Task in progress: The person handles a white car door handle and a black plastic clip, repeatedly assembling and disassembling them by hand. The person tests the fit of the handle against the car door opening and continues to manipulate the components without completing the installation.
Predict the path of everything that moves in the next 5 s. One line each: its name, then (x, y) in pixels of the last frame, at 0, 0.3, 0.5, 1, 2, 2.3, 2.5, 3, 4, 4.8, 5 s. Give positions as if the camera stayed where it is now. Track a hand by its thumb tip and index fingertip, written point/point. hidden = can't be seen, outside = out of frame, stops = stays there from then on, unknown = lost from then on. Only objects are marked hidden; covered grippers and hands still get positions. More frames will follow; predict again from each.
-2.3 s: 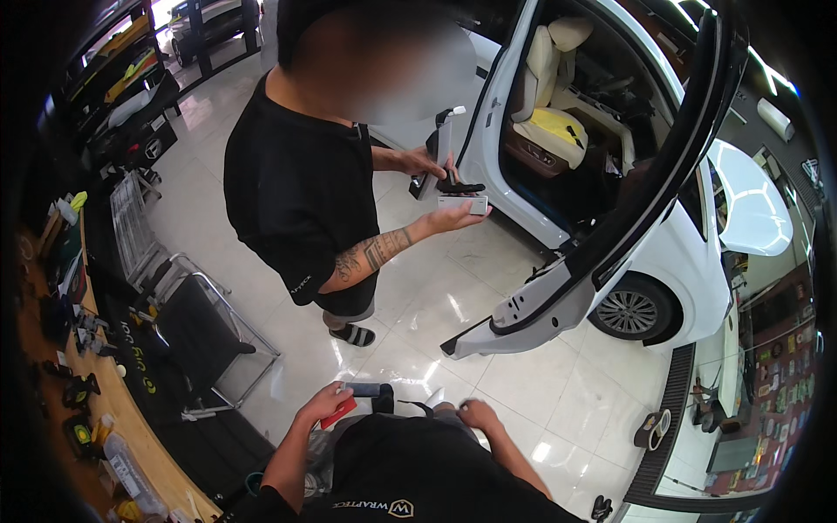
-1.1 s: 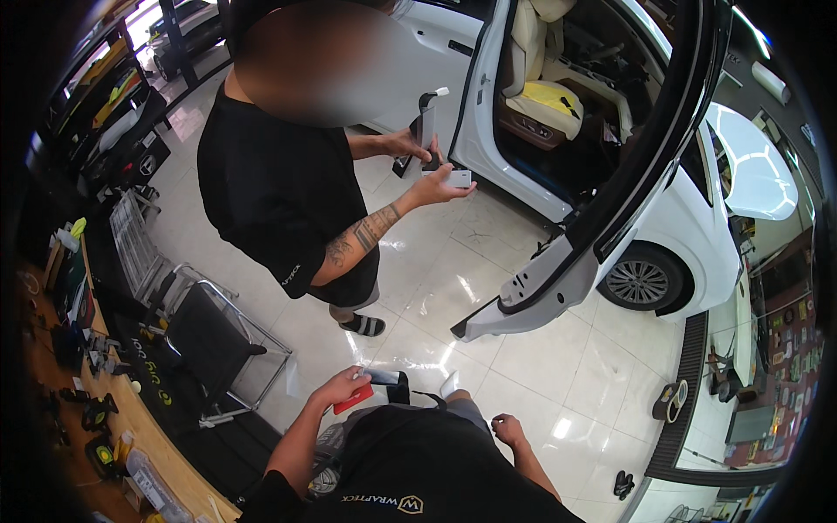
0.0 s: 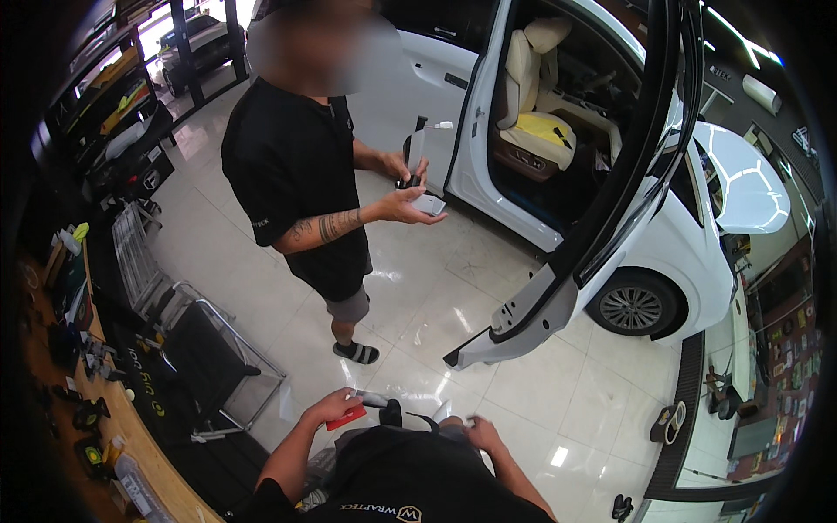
white door handle cover: (428, 204) (428, 204) (420, 184) (409, 180) (493, 240) (446, 311) (399, 391) (288, 488) (100, 401) (122, 310) (146, 303)
black plastic clip: (409, 183) (409, 183) (407, 166) (391, 163) (495, 199) (434, 276) (363, 379) (246, 504) (81, 394) (154, 319) (155, 309)
red squeegee with grey strip: (351, 413) (347, 419) (335, 428) (321, 457) (335, 420) (341, 404) (309, 417) (236, 508) (139, 479) (118, 440) (118, 440)
left hand: (363, 399)/(352, 391) (358, 402)/(350, 397) (343, 412)/(338, 408) (324, 440)/(323, 441) (341, 404)/(343, 398) (343, 387)/(351, 389) (321, 394)/(329, 408) (221, 497)/(226, 496) (151, 475)/(145, 480) (172, 336)/(164, 317) (191, 329)/(185, 315)
right hand: (462, 424)/(468, 414) (420, 273)/(445, 238) (419, 203)/(438, 171) (420, 207)/(428, 189) (479, 294)/(493, 258) (463, 340)/(474, 302) (467, 371)/(473, 337) (367, 418)/(349, 395) (197, 405)/(187, 383) (220, 342)/(215, 304) (230, 342)/(211, 332)

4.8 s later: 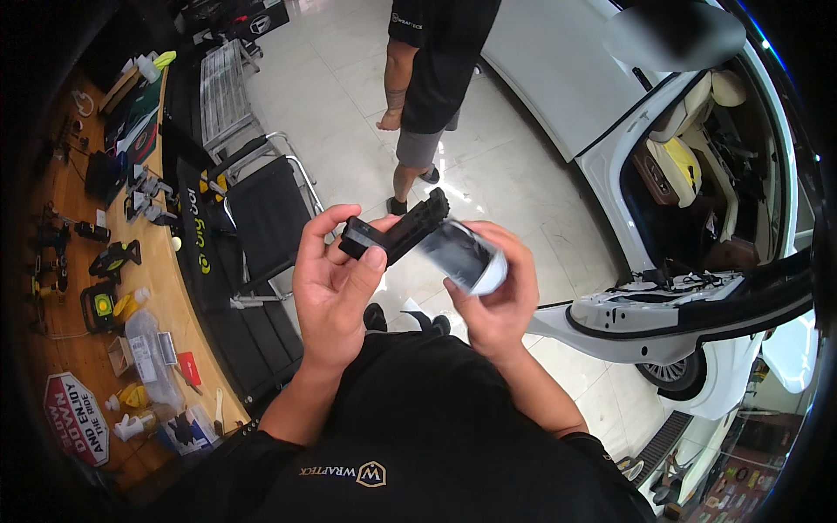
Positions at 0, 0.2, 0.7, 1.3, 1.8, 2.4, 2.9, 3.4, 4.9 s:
white door handle cover: (464, 258) (485, 250) (469, 240) (484, 233) (484, 236) (511, 250) (501, 260) (506, 260) (499, 275)
black plastic clip: (396, 231) (430, 232) (444, 227) (448, 232) (463, 232) (495, 261) (487, 273) (491, 273) (480, 277)
left hand: (378, 248)/(356, 207) (415, 247)/(394, 217) (437, 243)/(426, 216) (438, 236)/(437, 229) (456, 246)/(450, 243) (512, 312)/(492, 257) (499, 321)/(486, 272) (505, 322)/(487, 273) (497, 317)/(482, 245)
right hand: (449, 278)/(478, 235) (458, 280)/(467, 272) (447, 266)/(447, 266) (470, 261)/(468, 254) (461, 266)/(468, 255) (471, 311)/(525, 255) (455, 313)/(522, 270) (460, 307)/(527, 268) (474, 296)/(510, 266)

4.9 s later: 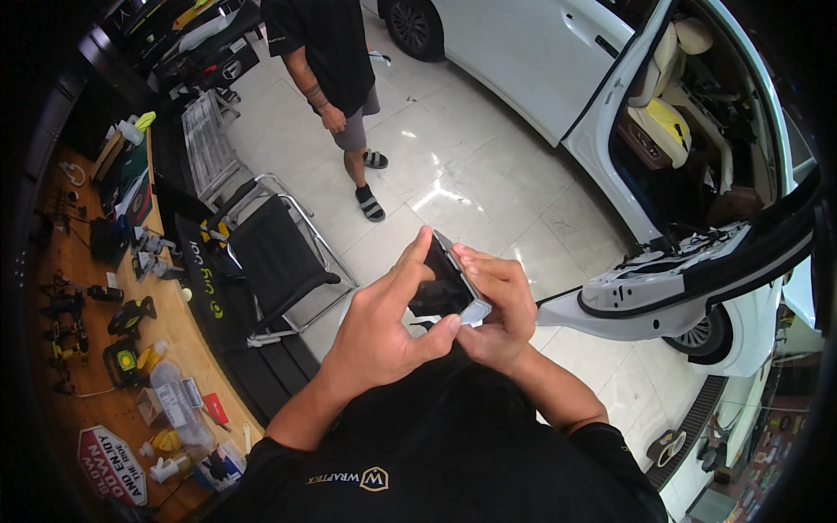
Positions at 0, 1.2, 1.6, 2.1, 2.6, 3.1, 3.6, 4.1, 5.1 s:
white door handle cover: (458, 280) (459, 295) (474, 298) (489, 321) (483, 336) (447, 318) (429, 289) (484, 198) (622, 84)
black plastic clip: (439, 285) (468, 265) (485, 271) (500, 289) (505, 311) (469, 303) (512, 260) (536, 185) (658, 95)
left hand: (459, 321)/(434, 254) (445, 316)/(452, 270) (465, 320)/(463, 270) (483, 342)/(475, 293) (465, 335)/(470, 314) (434, 323)/(441, 291) (419, 315)/(390, 232) (466, 225)/(460, 145) (613, 87)/(618, 75)
right hand: (443, 303)/(465, 269) (457, 315)/(474, 260) (482, 312)/(492, 260) (506, 330)/(495, 264) (491, 347)/(510, 283) (475, 332)/(479, 274) (545, 268)/(494, 239) (567, 180)/(538, 167) (670, 93)/(668, 95)

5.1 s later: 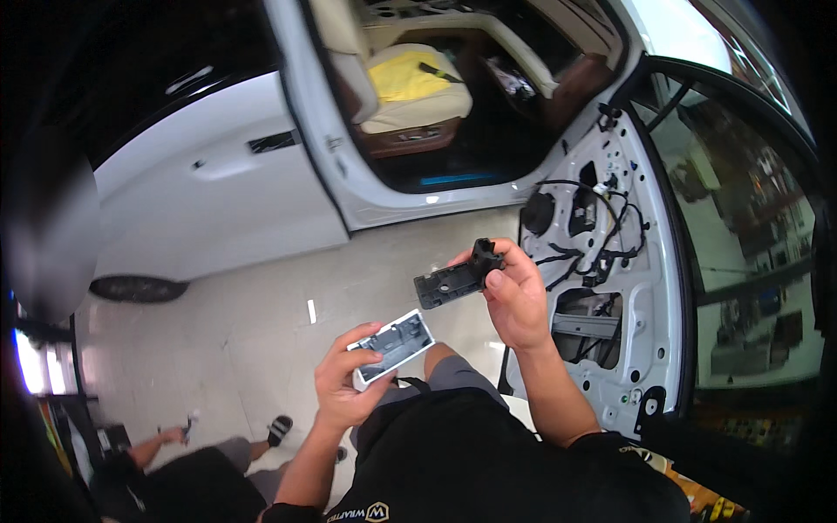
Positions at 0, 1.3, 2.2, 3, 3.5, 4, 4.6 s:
white door handle cover: (392, 348) (409, 110) (430, 81) (397, 110) (416, 107) (428, 102) (423, 114)
black plastic clip: (458, 277) (427, 94) stops
black plastic clip: hidden (520, 91) (444, 50) (401, 102) (421, 101) (435, 106) (448, 89)
left hand: (394, 374)/(377, 361) (414, 117)/(401, 103) (441, 89)/(422, 79) (420, 112)/(390, 100) (433, 117)/(408, 103) (447, 117)/(426, 102) (448, 130)/(429, 104)
right hand: (492, 281)/(476, 254) (516, 93)/(527, 97) (454, 53)/(442, 46) (432, 99)/(411, 90) (450, 122)/(422, 76) (452, 118)/(448, 103) (454, 109)/(440, 73)

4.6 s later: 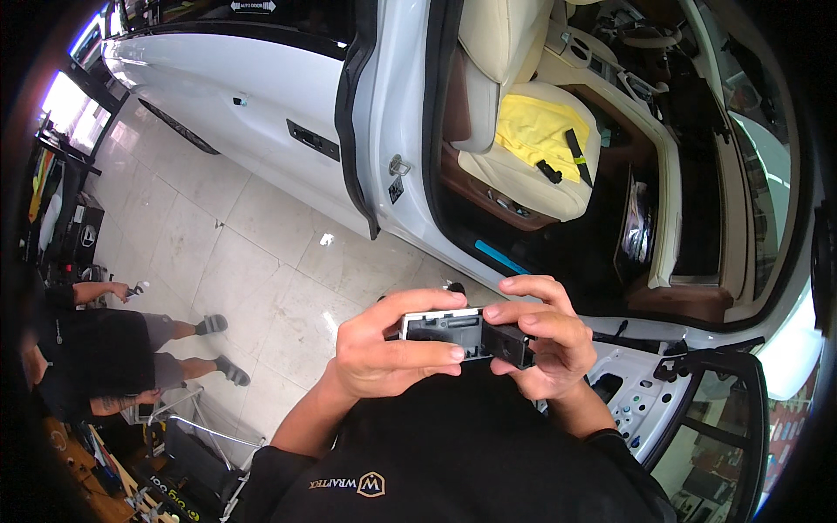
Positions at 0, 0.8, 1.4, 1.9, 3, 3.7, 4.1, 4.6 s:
white door handle cover: (443, 335) (441, 331) (434, 316) (415, 280) (413, 288) (430, 319) (437, 314) (447, 319)
black plastic clip: (502, 344) (517, 309) (505, 316) (449, 291) (422, 308) (421, 287) (423, 277) (437, 278)
left hand: (456, 375)/(454, 347) (447, 372)/(405, 283) (445, 347)/(405, 271) (427, 304)/(375, 255) (443, 344)/(370, 303) (433, 328)/(380, 250) (427, 308)/(395, 261) (440, 340)/(413, 270)
right hand: (481, 370)/(515, 315) (500, 366)/(562, 307) (523, 369)/(549, 308) (435, 356)/(441, 323) (466, 363)/(498, 293) (448, 365)/(451, 289) (442, 352)/(454, 283) (450, 353)/(470, 285)

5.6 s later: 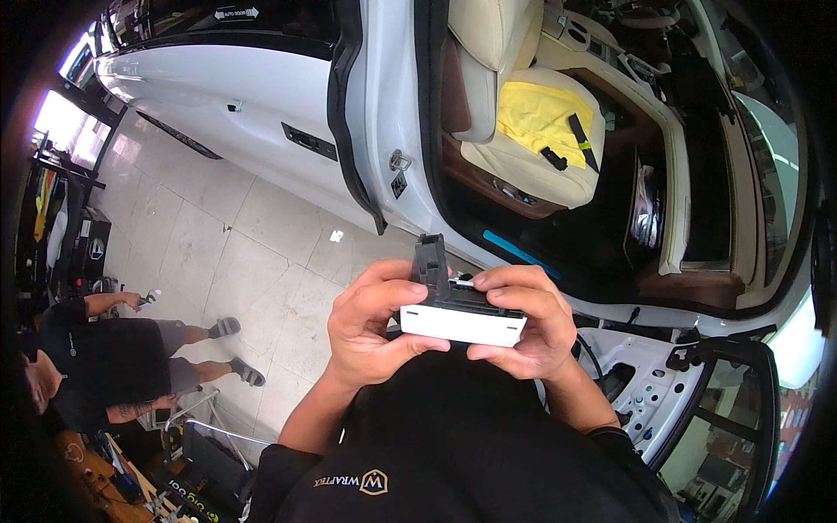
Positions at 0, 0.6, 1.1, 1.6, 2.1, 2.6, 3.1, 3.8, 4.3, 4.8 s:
white door handle cover: (462, 326) (465, 332) (467, 339) (465, 350) (460, 354) (484, 295) (473, 249) (384, 297) (297, 427) outside
black plastic clip: (445, 284) (447, 291) (450, 297) (447, 313) (442, 317) (486, 268) hidden hidden (268, 425) outside
left hand: (444, 346)/(419, 292) (445, 360)/(410, 306) (450, 359)/(423, 312) (445, 371)/(412, 328) (444, 368)/(418, 332) (468, 308)/(472, 277) (469, 274)/(456, 236) (391, 323)/(356, 302) (306, 435)/(282, 432) outside
right hand: (463, 358)/(485, 295) (470, 366)/(487, 304) (471, 373)/(491, 312) (469, 381)/(486, 323) (465, 381)/(482, 329) (502, 295)/(496, 276) (503, 264)/(479, 226) (412, 297)/(373, 266) (309, 417)/(272, 421) (248, 520)/outside

